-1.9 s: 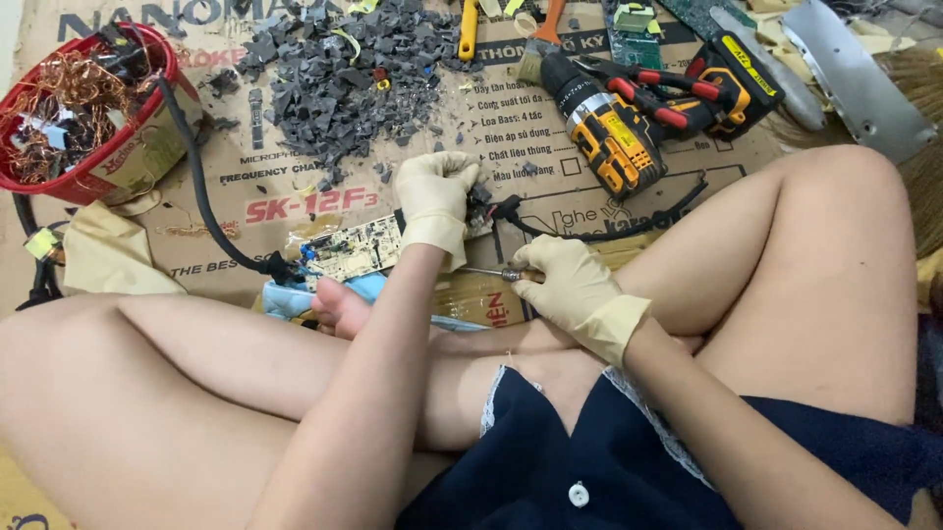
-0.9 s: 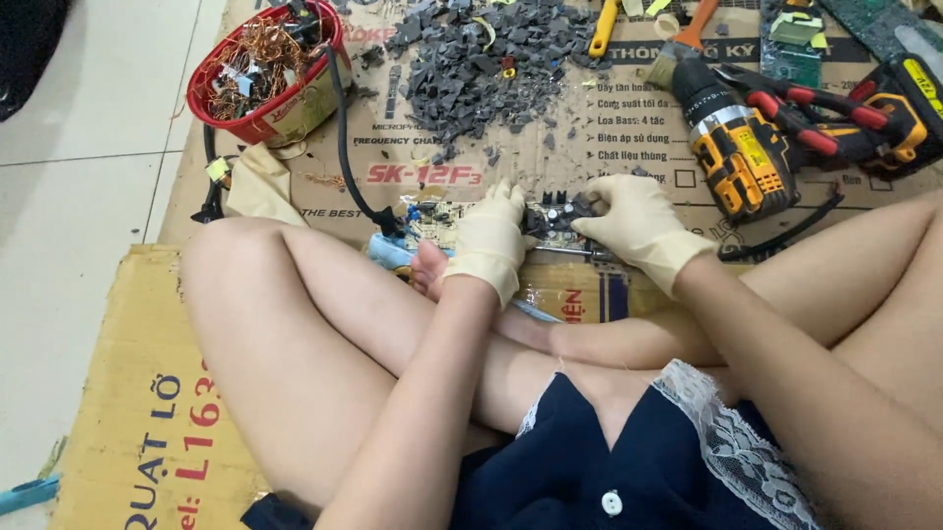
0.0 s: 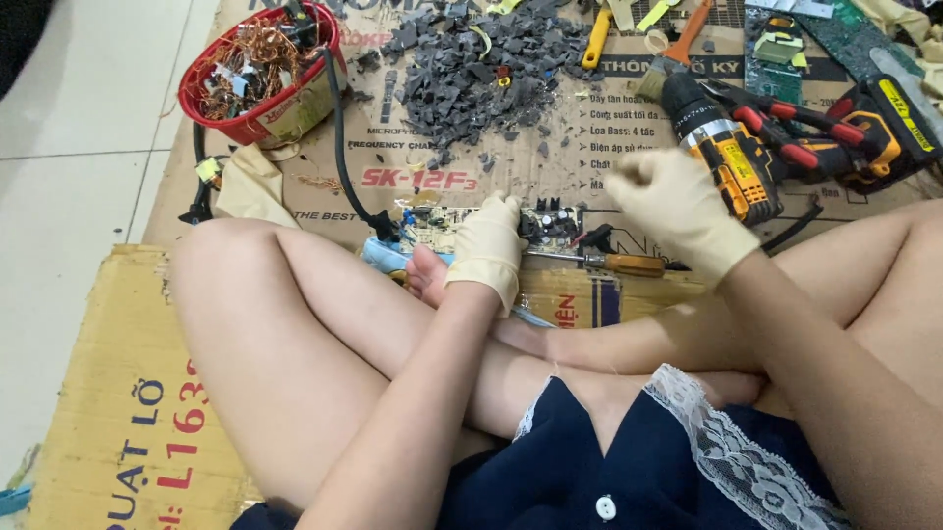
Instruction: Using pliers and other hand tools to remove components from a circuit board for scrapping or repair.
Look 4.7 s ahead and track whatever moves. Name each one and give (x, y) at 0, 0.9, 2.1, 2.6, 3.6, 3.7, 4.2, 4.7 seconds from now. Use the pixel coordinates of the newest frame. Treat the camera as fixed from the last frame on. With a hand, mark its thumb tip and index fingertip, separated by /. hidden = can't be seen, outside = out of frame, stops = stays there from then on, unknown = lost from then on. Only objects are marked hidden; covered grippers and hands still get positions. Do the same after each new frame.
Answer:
red and black pliers: (788, 127) (756, 126) (623, 195) (589, 184) (604, 231) (610, 233) (701, 230) (728, 240)
left hand: (517, 241)/(514, 211) (498, 245)/(505, 195) (494, 169)/(465, 140) (500, 167)/(468, 141) (495, 176)/(461, 146) (493, 176)/(456, 142) (581, 136)/(589, 113) (521, 101)/(502, 90)
right hand: (613, 170)/(607, 176) (728, 126)/(767, 151) (656, 223)/(668, 222) (633, 205)/(638, 197) (623, 259)/(606, 258) (616, 260)/(606, 260) (684, 261)/(655, 240) (705, 268)/(718, 259)

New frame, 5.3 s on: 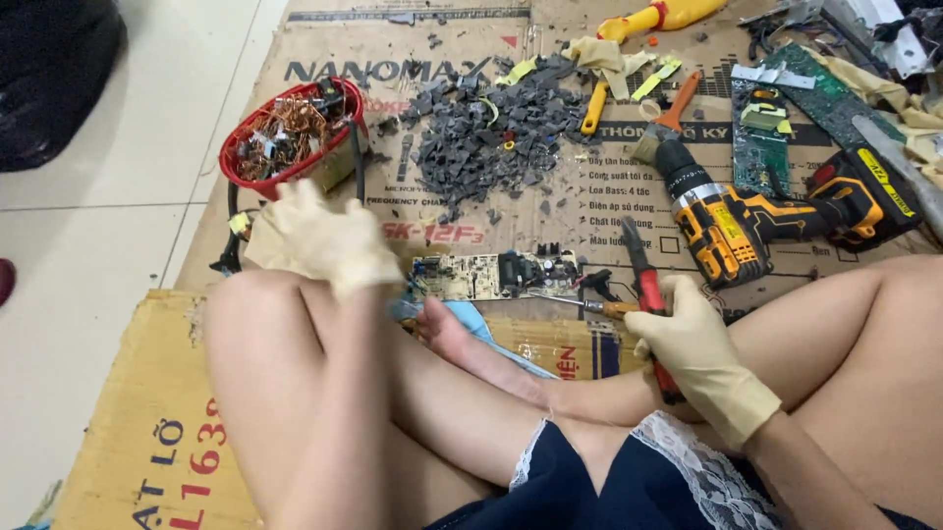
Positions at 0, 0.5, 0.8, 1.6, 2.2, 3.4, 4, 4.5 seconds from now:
red and black pliers: (650, 297) (619, 279) (616, 266) (583, 280) (615, 282) (648, 243) (625, 277) (605, 271)
left hand: (354, 198)/(306, 180) (496, 215)/(486, 192) (498, 226)/(485, 192) (498, 223)/(484, 190) (504, 221)/(478, 189) (498, 232)/(479, 201) stops
right hand: (630, 320)/(646, 295) (625, 310)/(645, 302) (631, 300)/(636, 276) (590, 315)/(608, 319) (600, 267)/(623, 312) (638, 271)/(656, 290) (646, 301)/(649, 300) (605, 296)/(617, 277)

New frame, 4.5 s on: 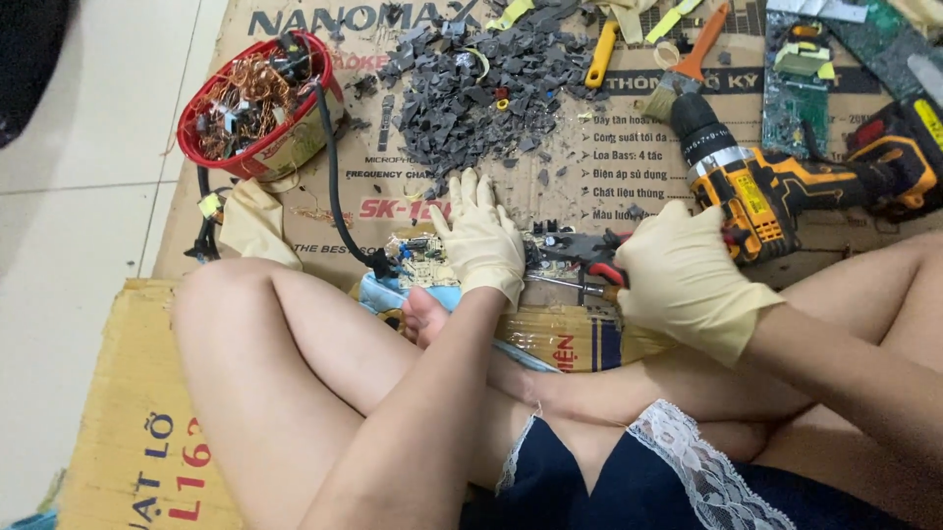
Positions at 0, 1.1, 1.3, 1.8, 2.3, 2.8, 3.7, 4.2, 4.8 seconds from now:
red and black pliers: (626, 262) (595, 276) (589, 303) (622, 272) (641, 232) (623, 217) (649, 220) (599, 249) (580, 237)
left hand: (499, 208)/(486, 177) (496, 204)/(482, 171) (502, 209)/(480, 172) (500, 210)/(479, 179) (499, 211)/(476, 179) (494, 215)/(472, 181) (499, 209)/(476, 174) (502, 202)/(486, 168) (512, 187)/(498, 152)
right hand: (625, 292)/(640, 269) (595, 268)/(591, 295) (593, 306)/(588, 309) (629, 303)/(652, 254) (673, 256)/(671, 241) (683, 241)/(640, 205) (647, 234)/(656, 245) (605, 282)/(611, 283) (566, 284)/(603, 277)

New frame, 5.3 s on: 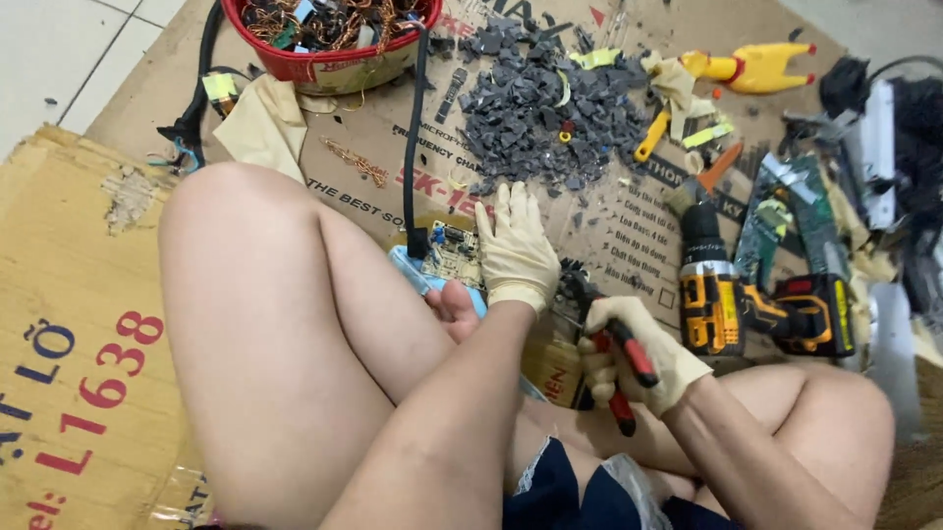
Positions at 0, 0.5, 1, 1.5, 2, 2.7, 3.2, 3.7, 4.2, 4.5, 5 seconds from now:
red and black pliers: (606, 336) (594, 352) (699, 381) (672, 418) (684, 415) (692, 423) (648, 412) (601, 390) (624, 422) (600, 380) (571, 405)
small electronic component: hidden hidden (741, 295) (684, 330) (724, 343) (732, 351) (662, 326) (584, 304) (536, 283) hidden hidden
left hand: (538, 234)/(530, 196) (518, 248)/(518, 209) (520, 228)/(520, 198) (661, 329)/(649, 301) (653, 288)/(643, 312) (619, 288)/(699, 330) (657, 320)/(647, 311) (583, 306)/(572, 302) (546, 283)/(538, 280) (385, 90)/(377, 96) (274, 36)/(276, 52)
right hand: (593, 322)/(592, 338) (618, 365)/(585, 358) (736, 441)/(692, 418) (733, 483)/(687, 447) (723, 500)/(676, 457) (741, 500)/(692, 469) (669, 465)/(621, 406) (626, 443)/(591, 386) (666, 499)/(583, 439) (624, 431)/(576, 416) (586, 435)/(537, 399)

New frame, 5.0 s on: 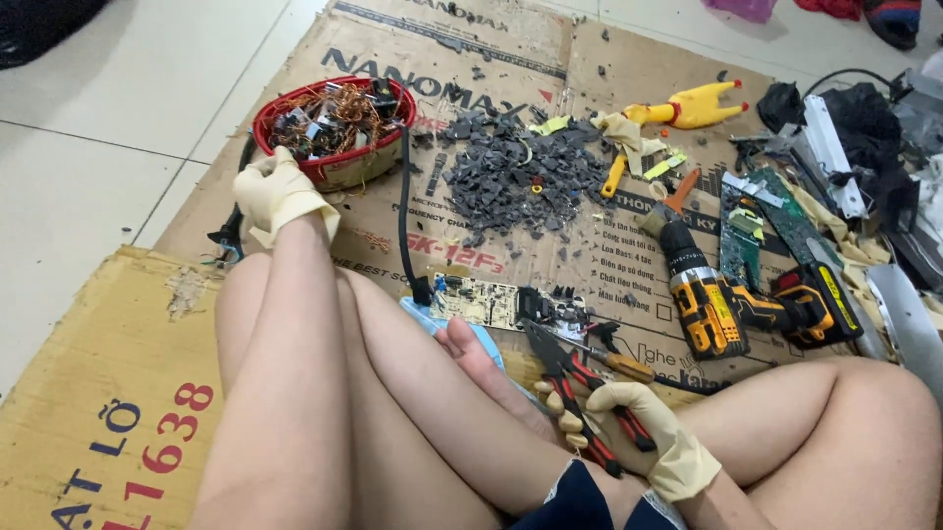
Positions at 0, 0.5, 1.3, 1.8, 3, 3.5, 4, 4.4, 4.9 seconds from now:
orange-handled screwdriver: (595, 355) (595, 355) (595, 355) (621, 333) (590, 295) (606, 286) (621, 300) (599, 301) (586, 293)
red and black pliers: (579, 390) (569, 402) (625, 301) (607, 296) stops
left hand: (278, 153)/(281, 165) (297, 151)/(272, 127) (508, 294)/(513, 294) (500, 262)/(501, 240) (505, 259)/(483, 211) stops
right hand: (593, 406)/(545, 388) (601, 418)/(551, 392) (627, 345)/(652, 338) (609, 361)/(615, 356) (570, 334)/(557, 361) (587, 329)/(579, 346) (603, 345)/(608, 361) (577, 343)/(574, 362) (562, 326)/(570, 348)

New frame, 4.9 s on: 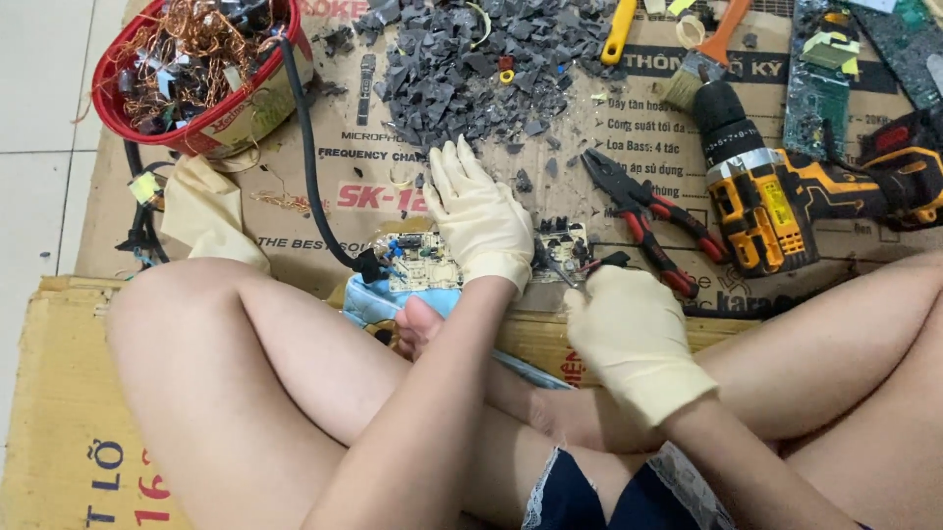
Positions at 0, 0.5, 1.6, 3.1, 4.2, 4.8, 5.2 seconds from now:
orange-handled screwdriver: (576, 294) (581, 304) (604, 255) (629, 235) (592, 284) (626, 226) (609, 204)
left hand: (501, 192)/(460, 141) (499, 190)/(458, 141) (504, 185)/(467, 149) (522, 241)/(510, 228) (514, 224)/(499, 223) (517, 223)/(498, 225) (501, 225)/(487, 226)
right hand: (573, 293)/(591, 308) (573, 310)/(575, 322) (613, 246)/(593, 271) (623, 243)/(656, 259) (592, 273)/(574, 302) (611, 238)/(618, 252) (611, 211)/(632, 218)

